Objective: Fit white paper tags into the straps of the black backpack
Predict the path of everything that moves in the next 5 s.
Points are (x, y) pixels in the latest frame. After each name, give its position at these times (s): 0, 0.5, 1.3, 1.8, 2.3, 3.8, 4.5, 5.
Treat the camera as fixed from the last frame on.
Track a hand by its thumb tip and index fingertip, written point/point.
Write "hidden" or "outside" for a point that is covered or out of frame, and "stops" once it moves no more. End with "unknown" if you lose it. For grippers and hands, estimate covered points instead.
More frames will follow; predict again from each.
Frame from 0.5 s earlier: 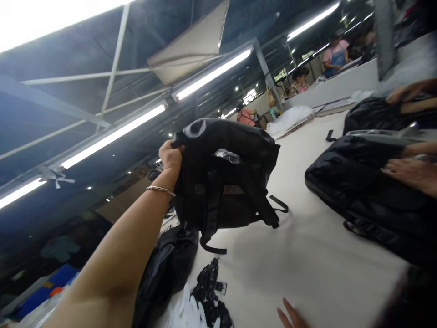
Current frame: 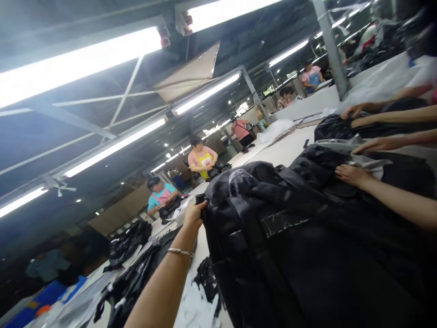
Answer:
black leather backpack: (300, 255) (284, 275) (254, 289) (251, 283) (264, 285) (275, 296) (266, 295) (266, 294)
left hand: (211, 202)/(208, 200) (228, 269)/(227, 267) (234, 325)/(226, 297) (228, 305)/(232, 294) (239, 277)/(237, 272) (239, 285)/(241, 290) (229, 264)/(230, 270) (233, 261)/(234, 253)

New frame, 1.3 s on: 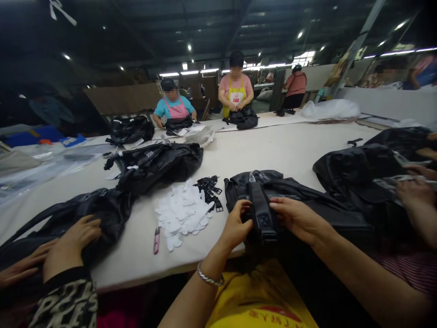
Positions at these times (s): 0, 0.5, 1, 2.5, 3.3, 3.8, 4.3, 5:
black leather backpack: (294, 211) (287, 206) (300, 213) (324, 223) (312, 219) (308, 219) (302, 213) (292, 212)
left hand: (253, 222)/(252, 204) (254, 210)/(255, 206) (274, 198)/(270, 195) (287, 202)/(279, 206) (278, 186)/(270, 190) (280, 185)/(275, 182) (276, 197)/(270, 198) (268, 211)/(264, 202)

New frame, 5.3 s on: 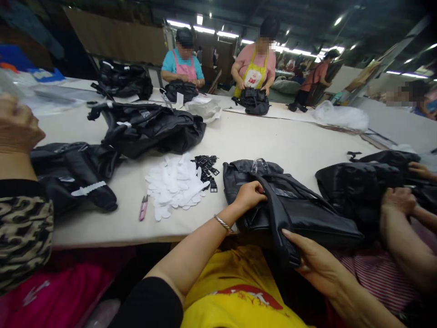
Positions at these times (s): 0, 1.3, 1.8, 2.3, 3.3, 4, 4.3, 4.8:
black leather backpack: (287, 202) (276, 207) (272, 202) (268, 198) (290, 202) (300, 204) (298, 206) (297, 207)
white paper tag: hidden hidden hidden (185, 183) (258, 216) (258, 203) (249, 202) (236, 195)
left hand: (266, 199)/(262, 195) (266, 204)/(257, 203) unknown

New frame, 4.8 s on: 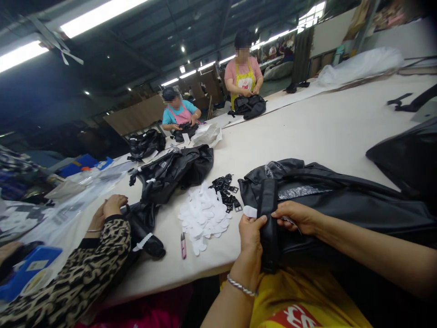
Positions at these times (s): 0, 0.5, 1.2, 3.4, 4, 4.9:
black leather backpack: (324, 208) (319, 209) (309, 207) (329, 215) stops
left hand: (269, 217)/(258, 210) (270, 219)/(262, 213) (256, 219)/(258, 218) unknown
right hand: (273, 216)/(279, 216) (279, 219)/(283, 217) (256, 218)/(260, 222) (259, 214)/(263, 222) (266, 219)/(269, 227) (265, 220)/(269, 228)

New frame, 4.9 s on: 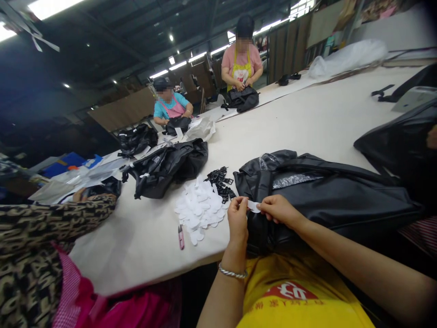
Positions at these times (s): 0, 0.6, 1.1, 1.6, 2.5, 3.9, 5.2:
black leather backpack: (318, 196) (311, 199) (330, 185) (338, 182) (349, 180) (345, 191) (354, 182)
left hand: (246, 200)/(248, 202) (255, 208)/(252, 206) (255, 204)/(243, 195) (347, 168)/(342, 159) (336, 128)/(338, 133) (370, 135)/(368, 124) (340, 106)/(331, 97)
right hand: (258, 206)/(263, 213) (286, 191)/(283, 190) unknown

